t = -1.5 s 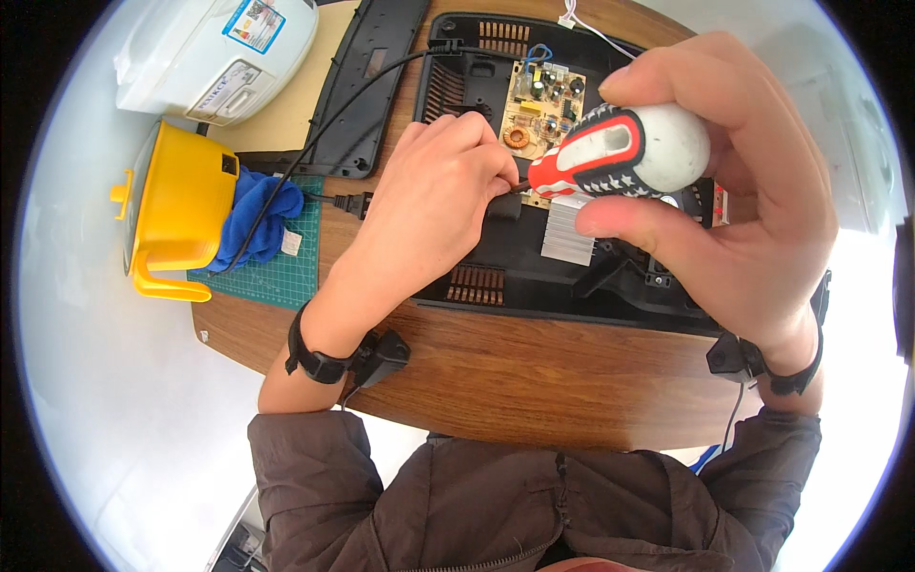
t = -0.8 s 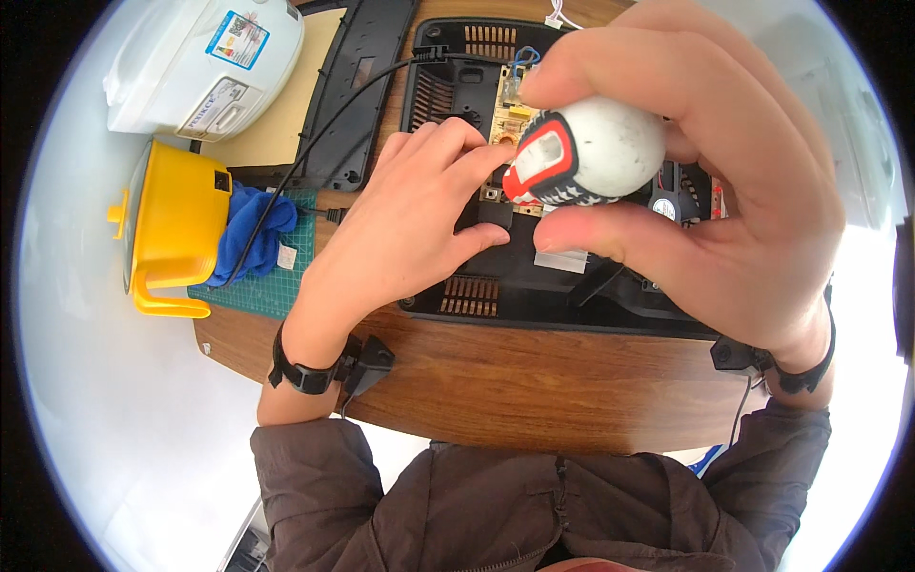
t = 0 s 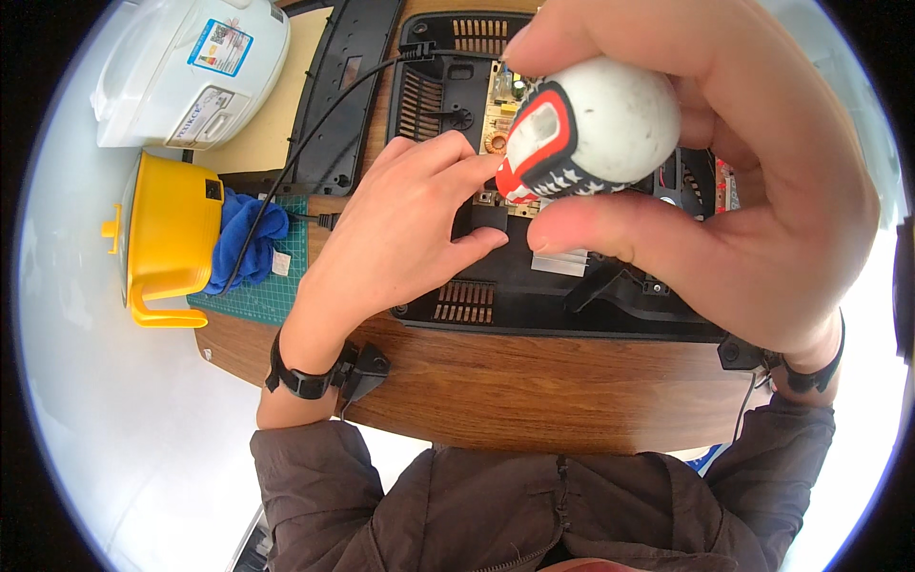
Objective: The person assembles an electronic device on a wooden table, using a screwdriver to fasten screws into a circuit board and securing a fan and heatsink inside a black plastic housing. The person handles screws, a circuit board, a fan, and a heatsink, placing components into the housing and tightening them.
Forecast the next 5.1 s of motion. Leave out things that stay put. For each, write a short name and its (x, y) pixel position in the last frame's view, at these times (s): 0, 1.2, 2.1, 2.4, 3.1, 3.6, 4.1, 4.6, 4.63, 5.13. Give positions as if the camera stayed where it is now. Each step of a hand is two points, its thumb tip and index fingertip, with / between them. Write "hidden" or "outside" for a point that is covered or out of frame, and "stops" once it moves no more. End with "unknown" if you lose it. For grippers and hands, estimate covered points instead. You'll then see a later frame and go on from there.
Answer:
screwdriver with stars-and-stripes handle: (579, 132) (502, 197) (508, 176) (506, 169) (518, 161) (528, 160) (537, 153) (525, 186) (520, 178) (754, 73)
left hand: (492, 237)/(501, 170) (495, 230)/(486, 184) (504, 223)/(495, 168) (506, 224)/(490, 173) (507, 222)/(492, 168) (506, 228)/(495, 172) (509, 227)/(498, 170) (504, 226)/(491, 172) (503, 226)/(491, 171) (509, 225)/(512, 157)
right hand: (580, 226)/(566, 57) (505, 223)/(482, 78) (471, 191)/(424, 87) (500, 177)/(460, 81) (460, 194)/(509, 84) (528, 187)/(478, 89) (536, 160)/(491, 64) (474, 201)/(472, 100) (477, 201)/(480, 102) unknown

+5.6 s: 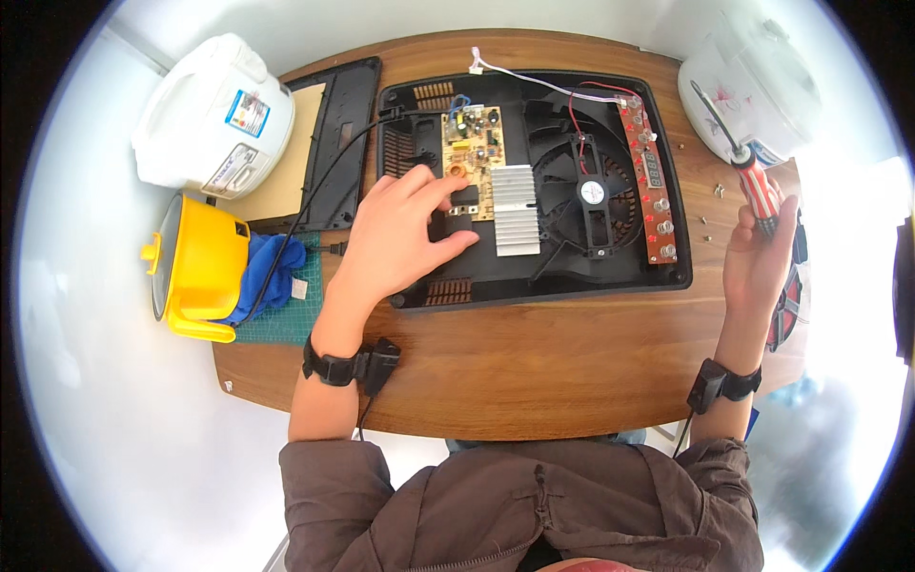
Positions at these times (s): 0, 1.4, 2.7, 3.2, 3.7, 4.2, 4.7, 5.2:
screwdriver with stars-and-stripes handle: (755, 183) (795, 220) (807, 233) (800, 226) (776, 187) (817, 192) (766, 226) (754, 218)
left hand: (468, 239)/(462, 188) (700, 194)/(702, 185) (682, 195)/(680, 188) (686, 209)/(686, 203) (641, 174)/(639, 162) (637, 236)/(652, 209) (637, 256)/(664, 234) (651, 268)/(665, 245)
right hand: (793, 199)/(761, 175) (799, 233)/(795, 212) (808, 240)/(805, 223) (803, 235)/(798, 215) (802, 218)/(787, 197) (865, 187)/(853, 172) (776, 192)/(781, 179) (751, 184)/(766, 171)

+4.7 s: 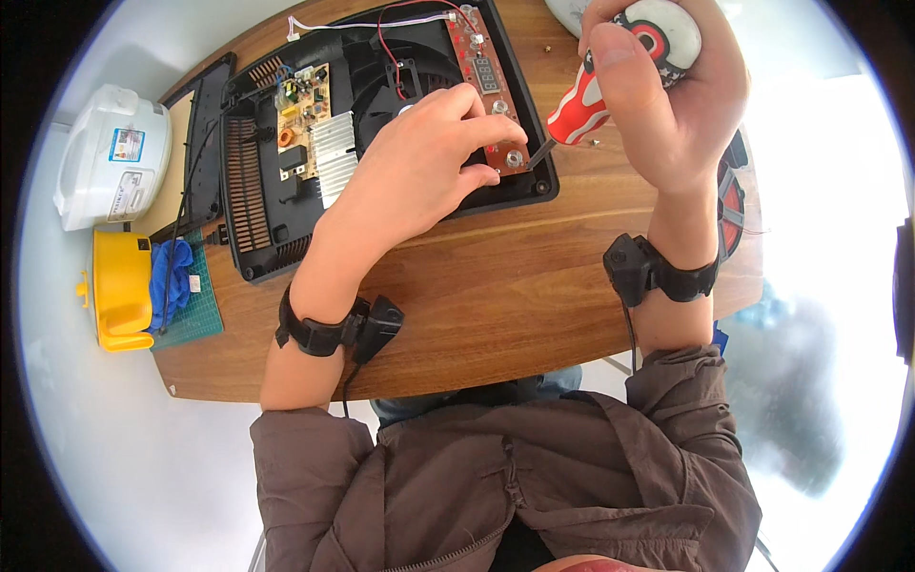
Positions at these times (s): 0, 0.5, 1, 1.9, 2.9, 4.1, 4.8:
screwdriver with stars-and-stripes handle: (608, 83) (591, 79) (590, 81) (598, 102) (608, 111) (587, 80) (616, 100)
left hand: (488, 174)/(514, 141) (509, 185)/(519, 154) (518, 177)/(520, 158) (519, 173)/(519, 154) (524, 177)/(521, 159) (519, 182)/(516, 153) (517, 174)/(510, 155)
right hand: (604, 30)/(618, 17) (565, 34)/(592, 15) (558, 37)/(589, 16) (577, 116)/(579, 46) (567, 194)/(583, 45) (600, 78)/outside (570, 91)/outside

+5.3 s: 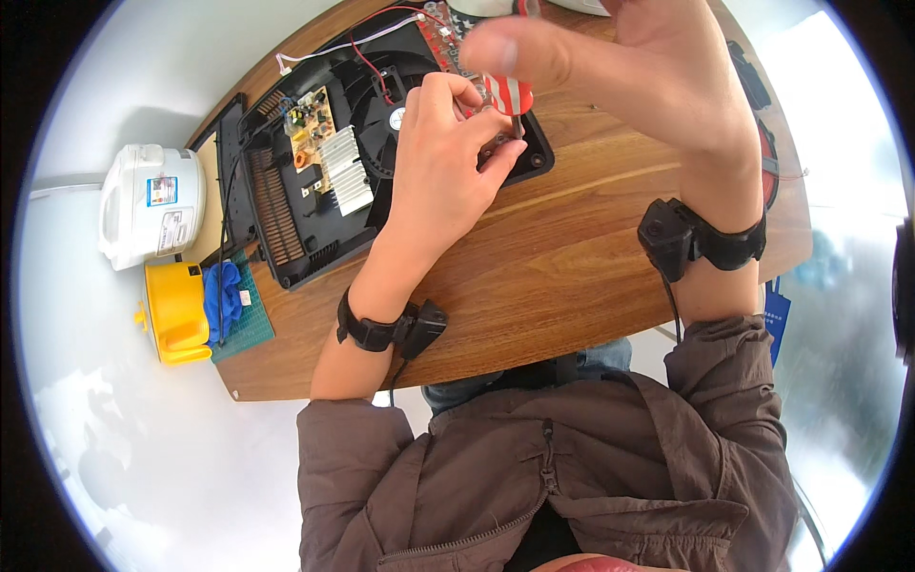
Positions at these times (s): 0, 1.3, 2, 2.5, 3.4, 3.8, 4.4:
screwdriver with stars-and-stripes handle: (505, 71) (506, 54) (517, 38) (527, 26) (200, 53) (242, 40) (257, 42)
left hand: (513, 150)/(504, 135) (539, 143)/(516, 129) (536, 143)/(517, 130) (533, 132)/(516, 124) (291, 92)/(283, 86) (326, 85)/(324, 81) (333, 90)/(323, 88)
right hand: (537, 17)/outside (563, 41)/outside (545, 36)/outside (566, 12)/outside (206, 44)/(178, 24) (248, 37)/(231, 19) (267, 45)/(241, 26)

